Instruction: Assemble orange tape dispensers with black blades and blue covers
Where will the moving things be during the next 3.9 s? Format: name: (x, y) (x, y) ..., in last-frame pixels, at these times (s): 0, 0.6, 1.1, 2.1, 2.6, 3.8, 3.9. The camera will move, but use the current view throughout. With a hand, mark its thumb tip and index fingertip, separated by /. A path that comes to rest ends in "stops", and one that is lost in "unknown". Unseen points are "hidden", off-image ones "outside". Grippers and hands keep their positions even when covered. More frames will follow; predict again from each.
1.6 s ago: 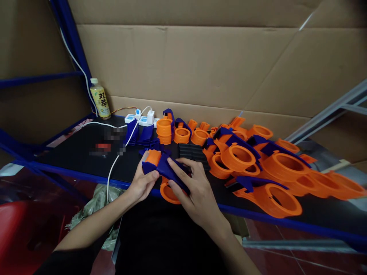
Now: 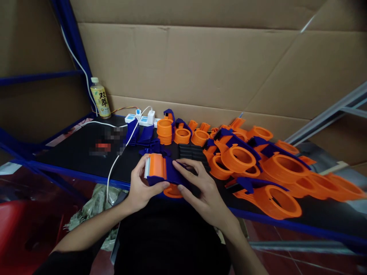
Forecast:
orange tape dispenser with serrated blade: (163, 173) (177, 192) (178, 194) (169, 186) (170, 177) (182, 127) (182, 126)
curved blue plastic cover: (173, 172) (195, 198) (196, 200) (182, 179) (176, 162) (185, 115) (185, 115)
left hand: (171, 183)/(160, 158) (188, 220)/(182, 174) (186, 222)/(181, 176) (175, 178)/(158, 155) (163, 160)/(150, 143) (168, 162)/(171, 157) (169, 163)/(171, 158)
right hand: (181, 183)/(174, 162) (185, 181)/(183, 176) (186, 183)/(187, 178) (170, 192)/(176, 156) (169, 184)/(175, 153) (175, 133)/(188, 114) (175, 132)/(188, 113)

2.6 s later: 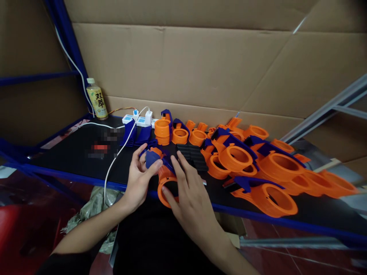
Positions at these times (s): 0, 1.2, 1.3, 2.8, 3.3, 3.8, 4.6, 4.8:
orange tape dispenser with serrated blade: (165, 179) (177, 127) (177, 127) (181, 125) stops
curved blue plastic cover: (170, 163) (181, 116) (181, 116) stops
orange tape dispenser body: (197, 136) (197, 136) (197, 136) (197, 136) (196, 126) (193, 94) (157, 174) (156, 173)
orange tape dispenser with blue cover: (162, 126) (162, 126) (162, 126) (162, 126) (162, 126) (162, 126) (151, 128) (150, 127)
left hand: (160, 161)/(147, 144) (165, 163)/(168, 158) (166, 164)/(168, 158) (169, 167)/(173, 164) (170, 167)/(173, 165) (165, 164)/(169, 157) (150, 158)/(163, 163) (152, 158)/(163, 163)
right hand: (166, 185)/(171, 154) (172, 133)/(185, 114) (172, 133)/(185, 113) (193, 122)/(194, 115) unknown

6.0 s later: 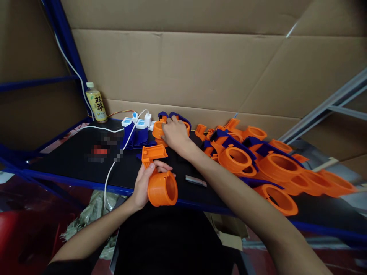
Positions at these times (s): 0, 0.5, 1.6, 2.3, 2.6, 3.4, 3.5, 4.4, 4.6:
orange tape dispenser body: (159, 178) (159, 178) (157, 178) (158, 183) (159, 186) (161, 189) (161, 189) (163, 192) (165, 194)
serrated metal blade: hidden hidden hidden (191, 179) (191, 179) (193, 173) (193, 174) (184, 163) (178, 162)
left hand: (153, 161)/(165, 166) (154, 161)/(165, 165) (151, 158)/(162, 166) (154, 159)/(162, 157) (158, 160)/(165, 159) (164, 164)/(168, 161) (164, 164)/(168, 161) (167, 166)/(169, 165) (170, 169)/(171, 167)
right hand: (163, 133)/(164, 127) (160, 133)/(163, 127) (167, 128)/(168, 126) (201, 180)/(198, 182) (201, 180)/(199, 182) (201, 171)/(196, 172) (201, 171)/(196, 173) (189, 163)/(192, 165) (181, 162)/(183, 164)

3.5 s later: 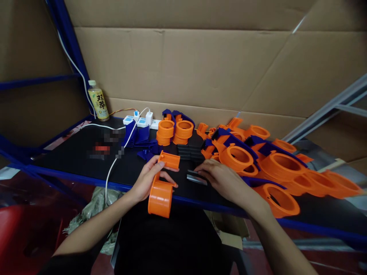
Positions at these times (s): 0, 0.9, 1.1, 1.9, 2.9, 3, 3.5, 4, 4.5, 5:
orange tape dispenser body: (162, 186) (163, 189) (165, 191) (165, 187) (171, 185) (172, 186) (171, 185) (170, 191) (158, 192) (151, 188)
serrated metal blade: (193, 172) (185, 161) (178, 160) (171, 155) (173, 154) (173, 155) (172, 154) (173, 158) (164, 156) (157, 152)
black plastic blade strip: hidden hidden hidden hidden (176, 155) (175, 157) (171, 157) (170, 161) (163, 161) (157, 156)
left hand: (164, 161)/(169, 159) (168, 163)/(170, 163) (171, 166)/(172, 164) (167, 159)/(169, 160) (171, 160)/(172, 159) (171, 160)/(172, 160) (171, 160)/(171, 160) (171, 166)/(170, 162) (164, 164)/(164, 160) (158, 160)/(166, 166)
right hand: (202, 170)/(197, 172) (190, 161)/(192, 163) (181, 160)/(184, 162) (211, 169)/(203, 168) (183, 159)/(177, 154) (181, 159)/(175, 153) (184, 168)/(175, 157) (182, 170)/(173, 161) (180, 153)/(168, 147) (174, 156)/(163, 153)

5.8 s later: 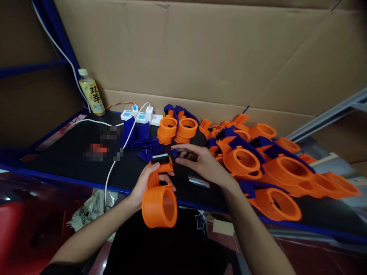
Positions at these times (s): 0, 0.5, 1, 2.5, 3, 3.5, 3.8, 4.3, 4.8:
orange tape dispenser body: (159, 195) (164, 198) (163, 200) (165, 203) (167, 205) (159, 207) (161, 209) (159, 202) (156, 199)
serrated metal blade: (160, 156) (165, 160) (165, 160) (165, 162) (166, 165) (161, 167) (155, 165) (144, 162) (144, 158)
black plastic blade strip: (160, 160) (165, 165) (165, 165) (165, 167) (166, 171) (161, 173) hidden hidden hidden
small blue side cap: (175, 154) (178, 167) (180, 167) (176, 172) (178, 175) (172, 178) (165, 183) (144, 179) (139, 173)
left hand: (160, 161)/(169, 168) (168, 165)/(167, 165) (167, 165)/(169, 165) (171, 171)/(169, 167) (170, 179)/(173, 167) (169, 179)/(162, 157) (169, 179)/(169, 167) (148, 167)/(158, 161) (140, 160)/(152, 156)
right hand: (177, 159)/(171, 148) (177, 175)/(175, 160) (183, 173)/(177, 160) (181, 179)/(174, 165) (181, 182)/(175, 164) (177, 186)/(167, 166) (169, 193)/(157, 169) (148, 131)/(150, 127) (150, 131)/(148, 127)

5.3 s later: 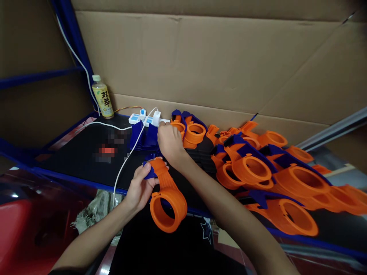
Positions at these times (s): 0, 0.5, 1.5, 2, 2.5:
orange tape dispenser body: (166, 195) (171, 190) (172, 202) (171, 213) (172, 215)
small blue side cap: (149, 171) (152, 170) (152, 183) (167, 233) (170, 235)
curved blue plastic cover: (153, 136) (176, 162) (181, 186) (195, 224) (194, 226)
left hand: (150, 162)/(160, 158) (151, 162)/(158, 159) (163, 182)/(159, 162) (183, 257)/(180, 189) (186, 250)/(185, 191)
right hand: (164, 129)/(161, 127) (195, 167)/(190, 161) (203, 212)/(195, 200) (193, 208)/(191, 204) (197, 208)/(197, 208)

